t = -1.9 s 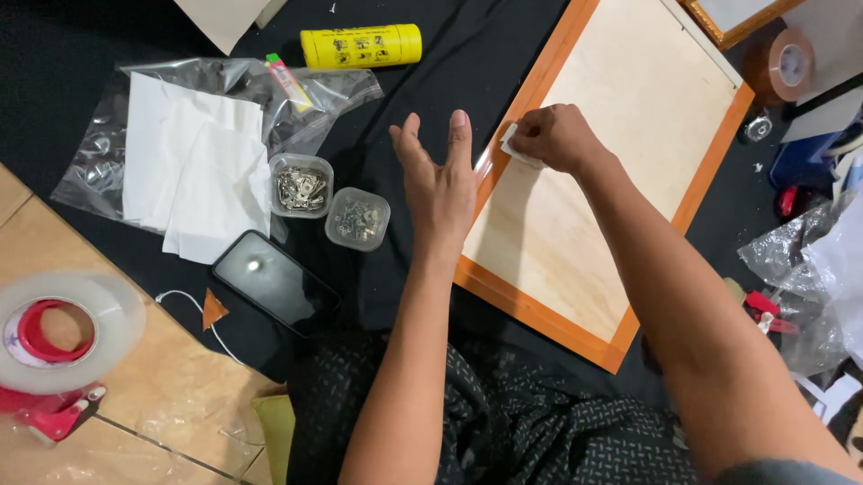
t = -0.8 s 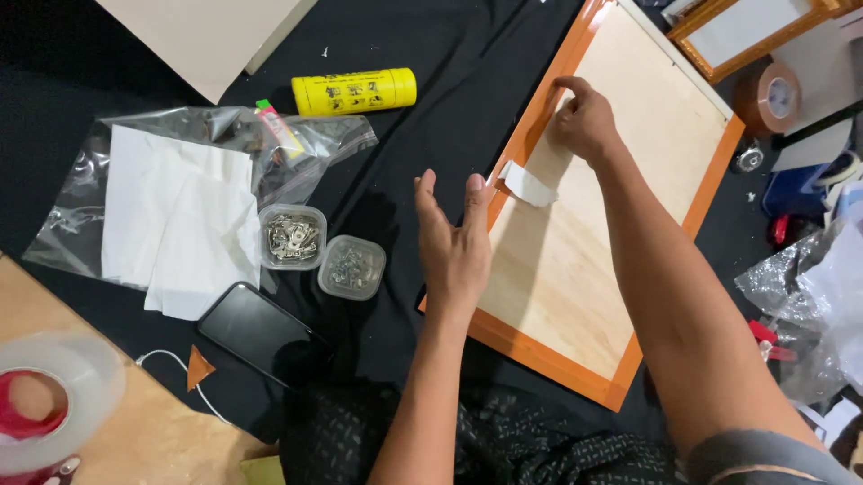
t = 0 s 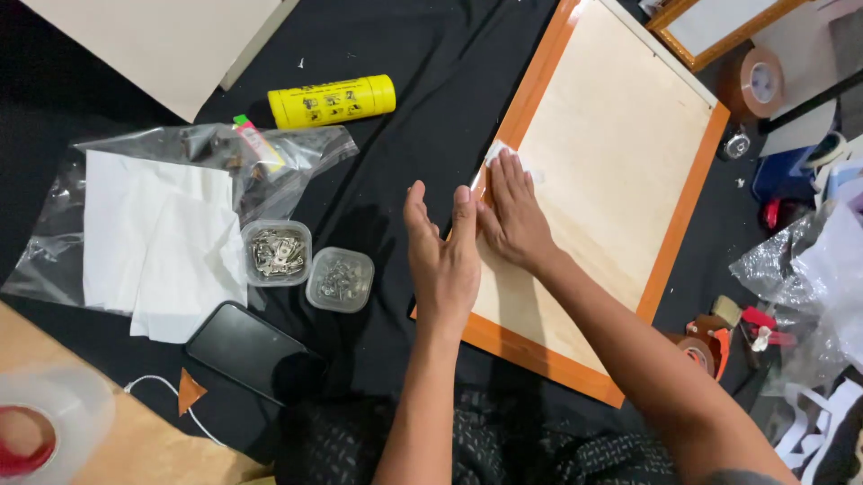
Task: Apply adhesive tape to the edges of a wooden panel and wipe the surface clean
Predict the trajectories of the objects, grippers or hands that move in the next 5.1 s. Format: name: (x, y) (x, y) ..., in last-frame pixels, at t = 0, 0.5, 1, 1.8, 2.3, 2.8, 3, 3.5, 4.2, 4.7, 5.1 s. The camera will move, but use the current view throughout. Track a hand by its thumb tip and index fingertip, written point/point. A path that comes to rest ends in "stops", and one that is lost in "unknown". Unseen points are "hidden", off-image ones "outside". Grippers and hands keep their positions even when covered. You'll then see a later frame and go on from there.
small white folded tissue: (504, 159) (571, 21) (574, 154) (579, 397) (636, 405) (665, 319) (684, 275) (702, 186) (711, 189) (637, 350) (616, 418)
left hand: (467, 191)/(422, 189) (466, 186)/(432, 194) (396, 173)/(393, 169) (489, 253)/(435, 227) (509, 297)/(468, 237) (504, 328)/(474, 260) (504, 329)/(474, 261) (502, 322)/(473, 258) (502, 323)/(467, 258) (504, 328)/(468, 267) (538, 343)/(496, 321)
right hand: (479, 206)/(493, 159) (514, 23)/outside (539, 65)/(544, 77) (537, 420)/(534, 376) (569, 422)/(607, 390) (611, 333)/(635, 309) (625, 285)/(653, 267) (649, 195)/(679, 188) (668, 196)/(678, 202) (599, 367)/(614, 338) (571, 449)/(601, 411)

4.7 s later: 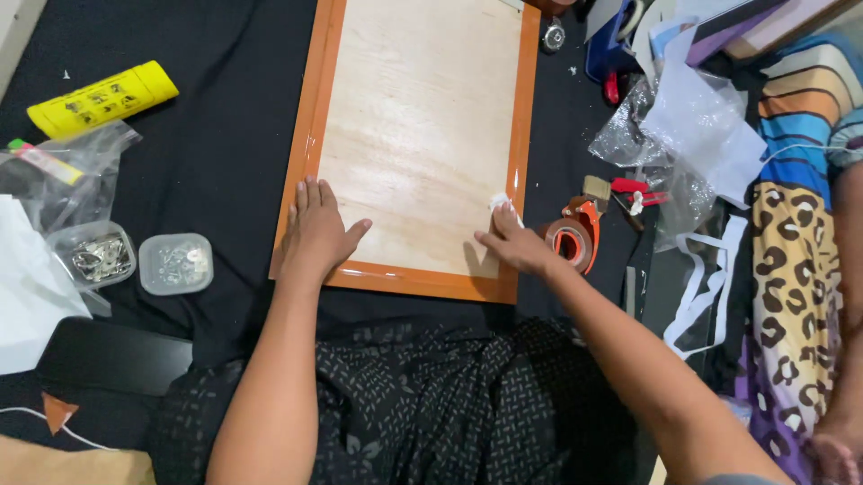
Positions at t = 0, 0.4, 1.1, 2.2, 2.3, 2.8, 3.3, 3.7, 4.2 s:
wooden panel with orange taped edges: (421, 128) (421, 128) (421, 128) (414, 115) (414, 109) (423, 110) (400, 124) (372, 129) (335, 130)
small white folded tissue: (502, 205) (506, 270) (527, 300) stops
left hand: (367, 224)/(321, 184) (376, 218)/(350, 218) (335, 200)/(303, 197) (417, 251)/(379, 265) (417, 254)/(376, 267) (406, 260)/(388, 268) (388, 270)/(357, 261) (307, 236)/(274, 218) (266, 216)/(278, 227)
right hand: (472, 231)/(497, 207) (474, 310)/(505, 273) (487, 263)/(512, 241) (502, 236)/(517, 239) (503, 232)/(514, 237) (514, 227)/(518, 248) (515, 244)/(526, 272) (477, 268)/(492, 306) (510, 78)/(520, 88)

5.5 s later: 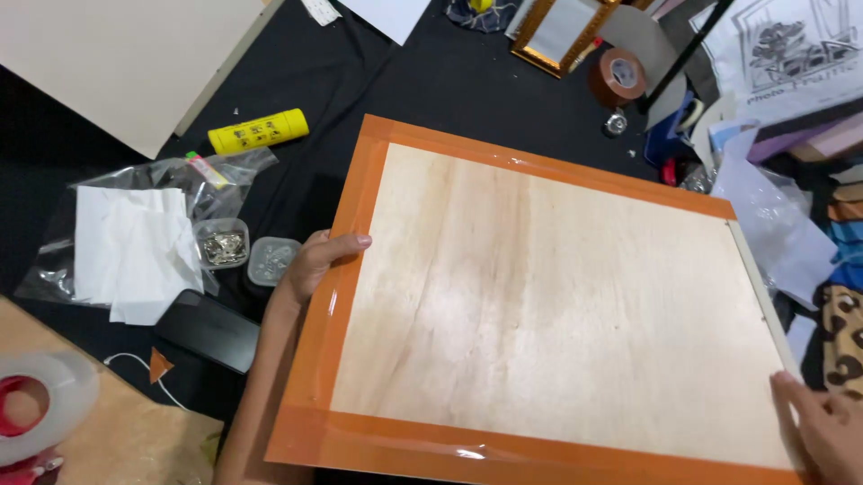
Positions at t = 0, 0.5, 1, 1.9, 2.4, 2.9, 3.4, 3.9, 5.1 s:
wooden panel with orange taped edges: (546, 303) (547, 405) (546, 387) (593, 377) (634, 370) (682, 361) (542, 279) (514, 254) (535, 207)
left hand: (358, 241)/(358, 251) (400, 284)/(404, 285) (424, 280)/(426, 280) (369, 200)/(447, 272) (476, 364)/(479, 382) (489, 341)/(507, 337) (401, 215)/(416, 186) (385, 206)/(393, 198) (399, 222)/(371, 194)

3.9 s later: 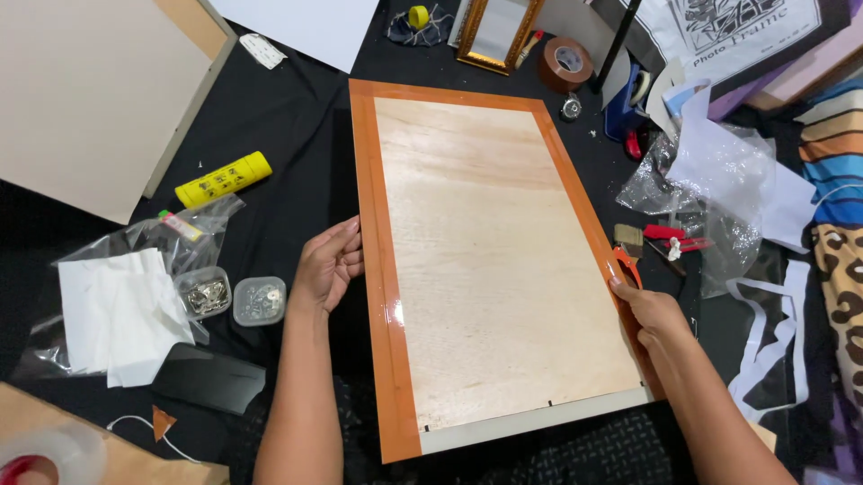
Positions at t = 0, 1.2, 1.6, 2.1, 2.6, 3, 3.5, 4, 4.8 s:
wooden panel with orange taped edges: (488, 249) (486, 206) (460, 211) (460, 206) stops
orange dispenser with brown tape: (626, 267) (626, 267) (626, 267) (626, 267) (626, 267) (631, 289) (616, 268) (527, 250) (558, 266)
left hand: (354, 224)/(364, 216) (374, 238)/(346, 216) (378, 240)/(345, 217) (357, 250)/(317, 230) (354, 263)/(307, 262) (355, 262)/(324, 264) (356, 247)/(344, 253) (361, 258)/(336, 262) (352, 254)/(333, 250)
right hand: (615, 282)/(631, 300) (569, 260)/(582, 283) (547, 283)/(547, 284) (554, 319)/(554, 307) (596, 347)/(607, 338) (631, 307)/(655, 300) (645, 291)/(670, 296) (587, 288)/(581, 268) (572, 301)/(572, 287)

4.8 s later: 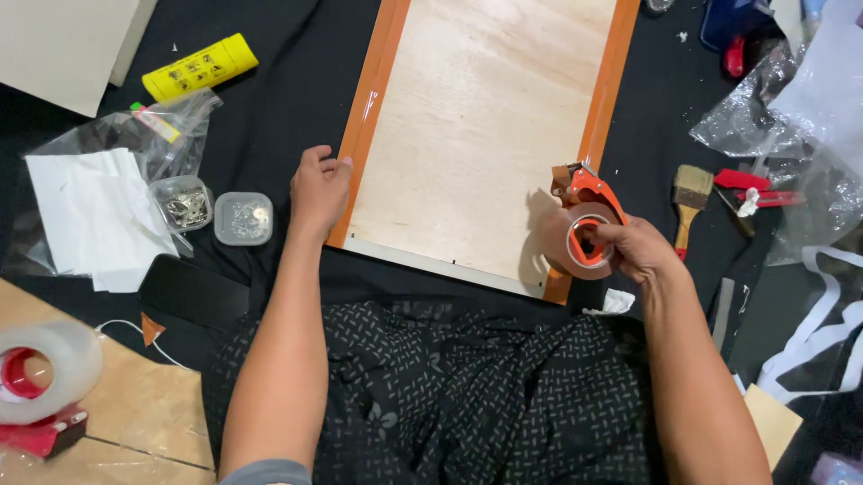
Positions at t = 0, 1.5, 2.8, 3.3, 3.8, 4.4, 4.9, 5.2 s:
orange dispenser with brown tape: (584, 224) (481, 229) (476, 232) (442, 244) (402, 252) (405, 242) (411, 237) (413, 237)
left hand: (345, 162)/(326, 154) (454, 210)/(452, 217) (447, 214)/(446, 216) (360, 203)/(364, 201) (321, 203)/(321, 192) (315, 206)/(299, 176) stops
right hand: (597, 241)/(601, 225) (512, 245)/(539, 209) (505, 249)/(526, 200) (478, 261)/(473, 223) (455, 275)/(434, 233) (442, 264)/(425, 231) (436, 263)/(423, 230) (435, 264)/(423, 230)

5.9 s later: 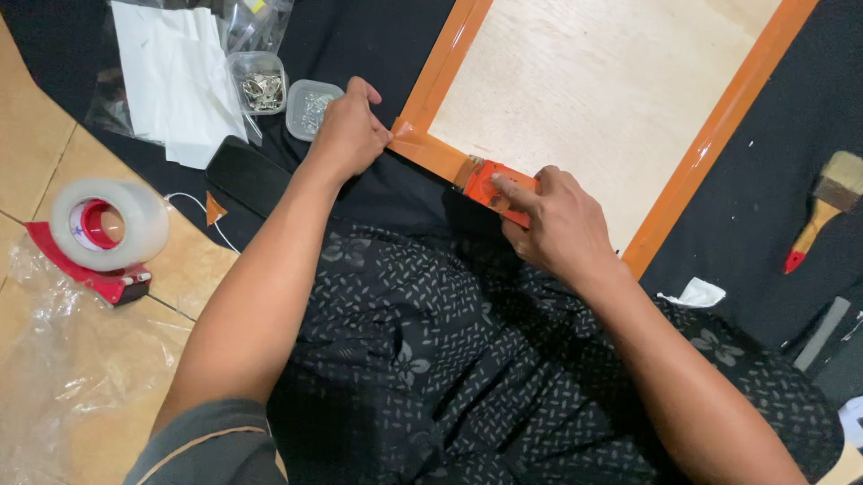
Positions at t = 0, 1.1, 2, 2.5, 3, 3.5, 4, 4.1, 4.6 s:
left hand: (382, 134)/(373, 106) (382, 133)/(373, 107) (378, 132)/(372, 110) (377, 133)/(384, 129) (387, 161)/(377, 135) (386, 162)/(378, 136) (385, 164)/(377, 139) (385, 164)/(376, 139) (393, 164)/(377, 139)
right hand: (506, 219)/(500, 181) (499, 218)/(499, 181) (502, 219)/(501, 181) (513, 222)/(501, 180) (519, 224)/(504, 178) stops

